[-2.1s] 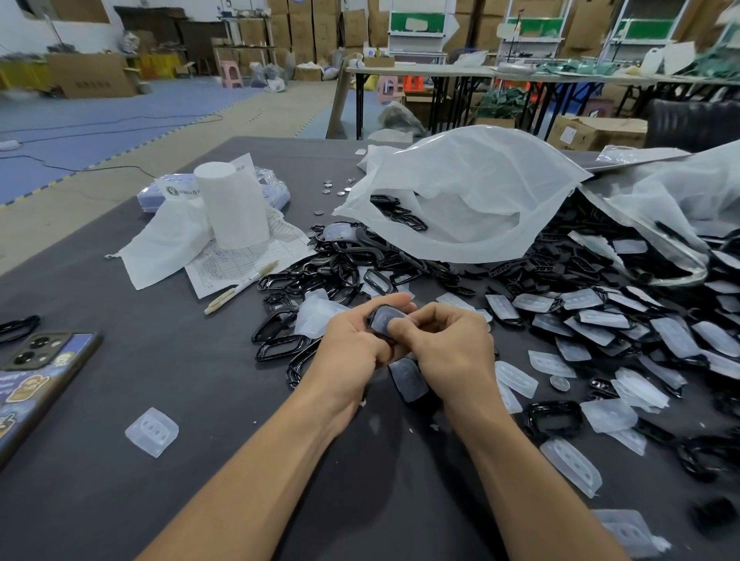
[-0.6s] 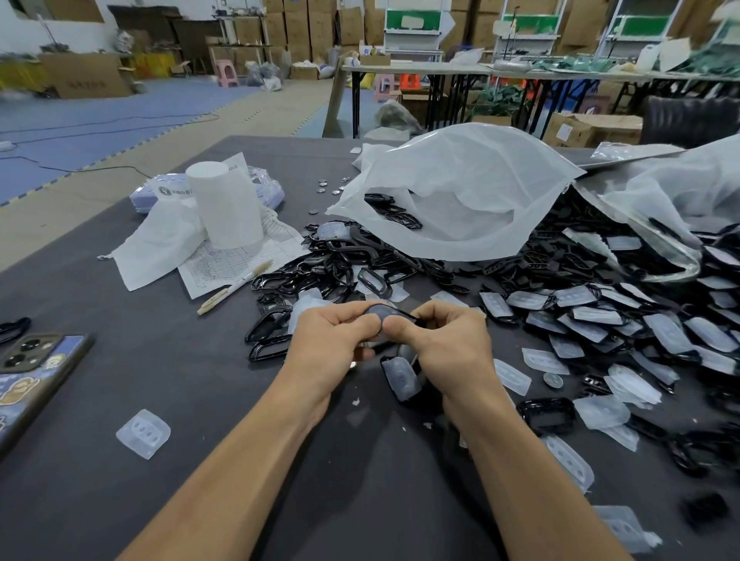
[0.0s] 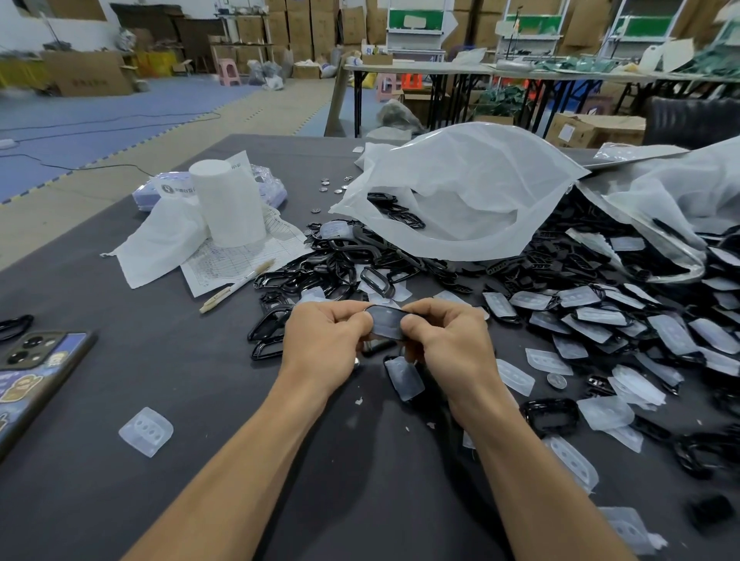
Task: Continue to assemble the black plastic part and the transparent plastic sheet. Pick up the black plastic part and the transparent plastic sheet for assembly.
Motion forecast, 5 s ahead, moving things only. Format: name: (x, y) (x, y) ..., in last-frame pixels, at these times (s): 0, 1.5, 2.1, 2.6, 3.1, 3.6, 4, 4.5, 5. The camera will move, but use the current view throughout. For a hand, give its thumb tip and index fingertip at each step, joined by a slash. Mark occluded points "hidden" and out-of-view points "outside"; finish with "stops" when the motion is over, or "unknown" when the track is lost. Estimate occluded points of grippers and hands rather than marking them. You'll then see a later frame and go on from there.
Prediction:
black plastic oval frame: hidden hidden (354, 291) (373, 291) (386, 309) (394, 311) (390, 306) (386, 296) (394, 291)
black plastic button insert: hidden hidden (418, 297) (411, 295) (393, 312) (395, 312) (392, 306) (387, 296) (396, 291)
left hand: (370, 318)/(387, 306) (328, 320)/(308, 263) (340, 284)/(358, 265) (343, 275)/(355, 271) (361, 292)/(373, 287) (375, 301)/(385, 285) (389, 315)/(379, 284) (382, 306)/(377, 285) (383, 290)/(388, 297)
right hand: (401, 320)/(391, 315) (468, 288)/(465, 282) (421, 299)/(416, 301) (407, 319)/(414, 298) (409, 322)/(381, 308) (400, 319)/(390, 300) (397, 316)/(385, 306) (392, 309)/(386, 303) (405, 307)/(399, 307)

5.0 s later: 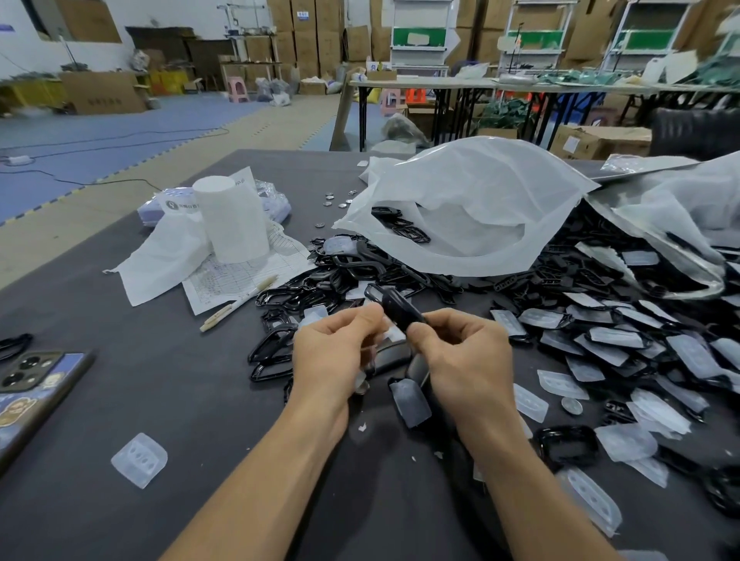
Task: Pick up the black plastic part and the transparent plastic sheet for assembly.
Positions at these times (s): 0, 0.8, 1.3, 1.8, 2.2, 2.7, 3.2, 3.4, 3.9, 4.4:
black plastic oval frame: (398, 310) (367, 341) (377, 342) (384, 346) (382, 342) (384, 334) stops
black plastic button insert: (399, 310) (368, 341) (377, 342) (385, 346) (383, 342) hidden hidden hidden hidden hidden
transparent plastic sheet: (456, 317) (452, 316) (408, 310) (413, 324) (417, 310) (384, 329) (389, 322) stops
left hand: (385, 309)/(391, 316) (361, 344)/(379, 315) (375, 347)/(392, 329) (380, 349)/(396, 325) (376, 343)/(390, 320) (391, 328)/(395, 313) (387, 353)/(410, 314) (385, 339)/(406, 314) (381, 333)/(395, 314) (385, 329)/(395, 311)
right hand: (409, 326)/(403, 327) (466, 315)/(476, 309) (416, 309)/(414, 289) (411, 336)/(413, 319) (407, 327)/(425, 322) (386, 326)/(384, 342) (397, 319)/(408, 346) (395, 317)/(410, 347) (387, 317)/(390, 351) (395, 320)/(408, 362)

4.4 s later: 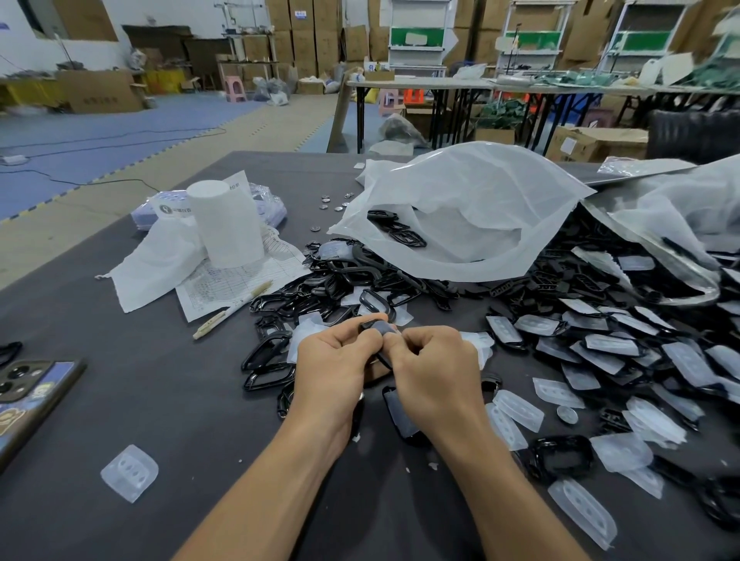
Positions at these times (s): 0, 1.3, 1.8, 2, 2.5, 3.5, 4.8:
black plastic oval frame: (380, 337) (388, 336) (388, 333) (385, 333) (385, 334) (387, 347) (396, 333)
transparent plastic sheet: (382, 329) (387, 333) (386, 332) (384, 331) (383, 333) (386, 348) (394, 334)
left hand: (380, 336)/(391, 319) (375, 340)/(377, 318) (377, 338)/(384, 317) (373, 338)/(383, 318) (359, 367)/(389, 325) (376, 331)/(393, 328) (376, 354)/(396, 345)
right hand: (391, 328)/(403, 371) (396, 328)/(391, 332) (396, 326)/(396, 320) (394, 328)/(388, 324) (395, 334)/(388, 331) (390, 335)/(386, 334) (410, 334)/(399, 316)

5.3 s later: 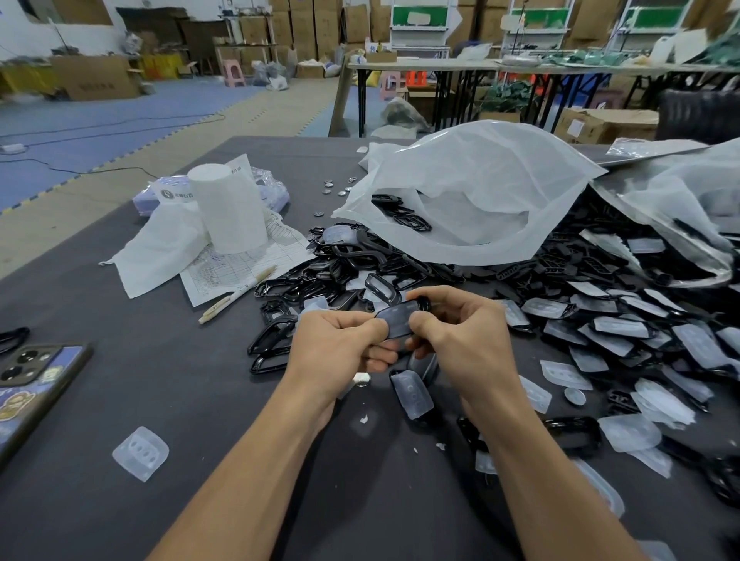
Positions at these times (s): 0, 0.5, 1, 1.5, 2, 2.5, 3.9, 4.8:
left hand: (384, 332)/(400, 335) (390, 336)/(406, 346) (390, 332)/(408, 338) (380, 322)/(397, 327) (380, 317)/(395, 326) (383, 325)/(394, 328) (393, 317)/(408, 322) (390, 335)/(409, 342)
right hand: (414, 318)/(402, 296) (391, 310)/(413, 318) (421, 301)/(402, 307) (433, 301)/(432, 304) (401, 320)/(404, 316) (408, 315)/(424, 305) (411, 314)/(408, 317) (417, 316)/(409, 297)

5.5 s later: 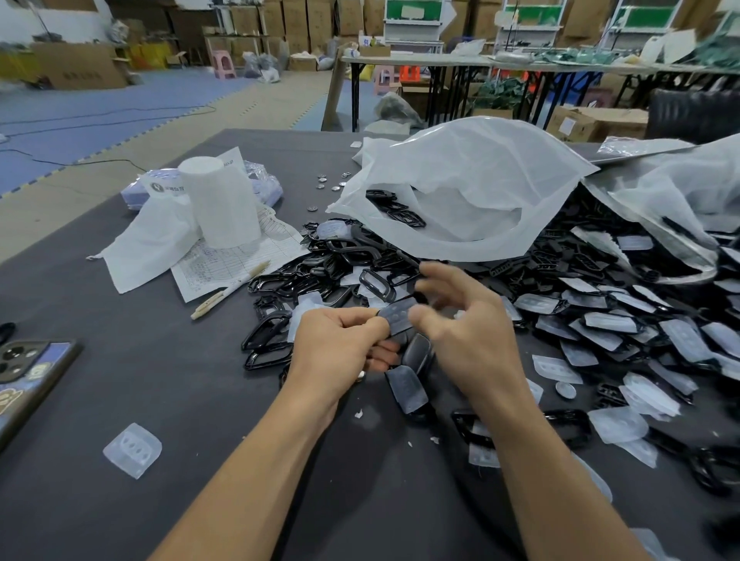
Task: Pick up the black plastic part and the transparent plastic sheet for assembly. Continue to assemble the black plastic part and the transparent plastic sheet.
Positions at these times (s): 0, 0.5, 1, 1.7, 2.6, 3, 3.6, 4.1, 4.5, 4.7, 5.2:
black plastic oval frame: (401, 315) (415, 318) (419, 326) hidden hidden hidden hidden hidden hidden hidden hidden
black plastic button insert: hidden hidden hidden hidden (457, 271) (432, 298) (434, 298) (417, 304) (399, 307) (386, 315) (390, 322)
left hand: (384, 330)/(403, 324) (390, 309)/(407, 315) (397, 321)/(411, 328) (356, 322)/(368, 299) (343, 307)/(344, 281) (405, 278)/(406, 274) (362, 328)/(364, 317) (368, 338)/(367, 305) (373, 333)/(367, 310) (380, 332)/(378, 308) (379, 325)/(384, 306)
right hand: (416, 309)/(413, 270) (415, 331)/(412, 316) (416, 347)/(416, 326) (559, 297)/(520, 278) (461, 266)/(466, 266) (432, 305)/(442, 290) (434, 299)/(443, 294) (423, 321)/(424, 305) (406, 306)/(410, 302) (397, 315)/(400, 313) (397, 324)/(405, 310)

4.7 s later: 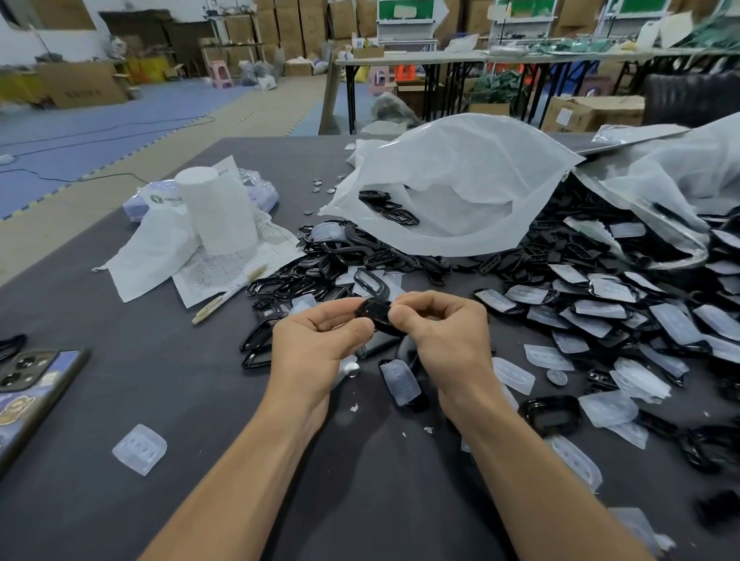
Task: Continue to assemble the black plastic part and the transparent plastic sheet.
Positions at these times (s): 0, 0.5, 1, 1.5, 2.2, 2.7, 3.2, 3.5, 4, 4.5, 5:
black plastic oval frame: (380, 317) (382, 320) (345, 316) (299, 300) (352, 323) (361, 330) (365, 329) (364, 330) (368, 328) (366, 320) (375, 318)
black plastic button insert: (377, 311) (381, 317) (345, 315) (299, 299) (352, 322) (361, 328) (365, 328) (364, 329) hidden hidden hidden
transparent plastic sheet: hidden hidden hidden hidden (395, 318) (392, 309) (388, 309) (387, 305) (386, 319) (373, 314) (375, 311)
left hand: (372, 328)/(368, 305) (371, 321)/(374, 302) (334, 309)/(344, 298) (290, 297)/(290, 293) (349, 314)/(354, 300) (358, 318)/(361, 306) (362, 318)/(367, 308) (362, 315)/(370, 301) (367, 316)/(371, 303) (376, 310)/(389, 312) (372, 337)/(385, 328)
right hand: (387, 310)/(389, 308) (388, 319)/(394, 305) (381, 312)/(373, 313) (399, 291)/(394, 295) (403, 296)/(402, 300) (399, 313)/(402, 301) (397, 324)/(380, 303) (388, 310)/(390, 313) (388, 318)/(387, 315) (375, 307)/(376, 320) (378, 310)/(392, 328)

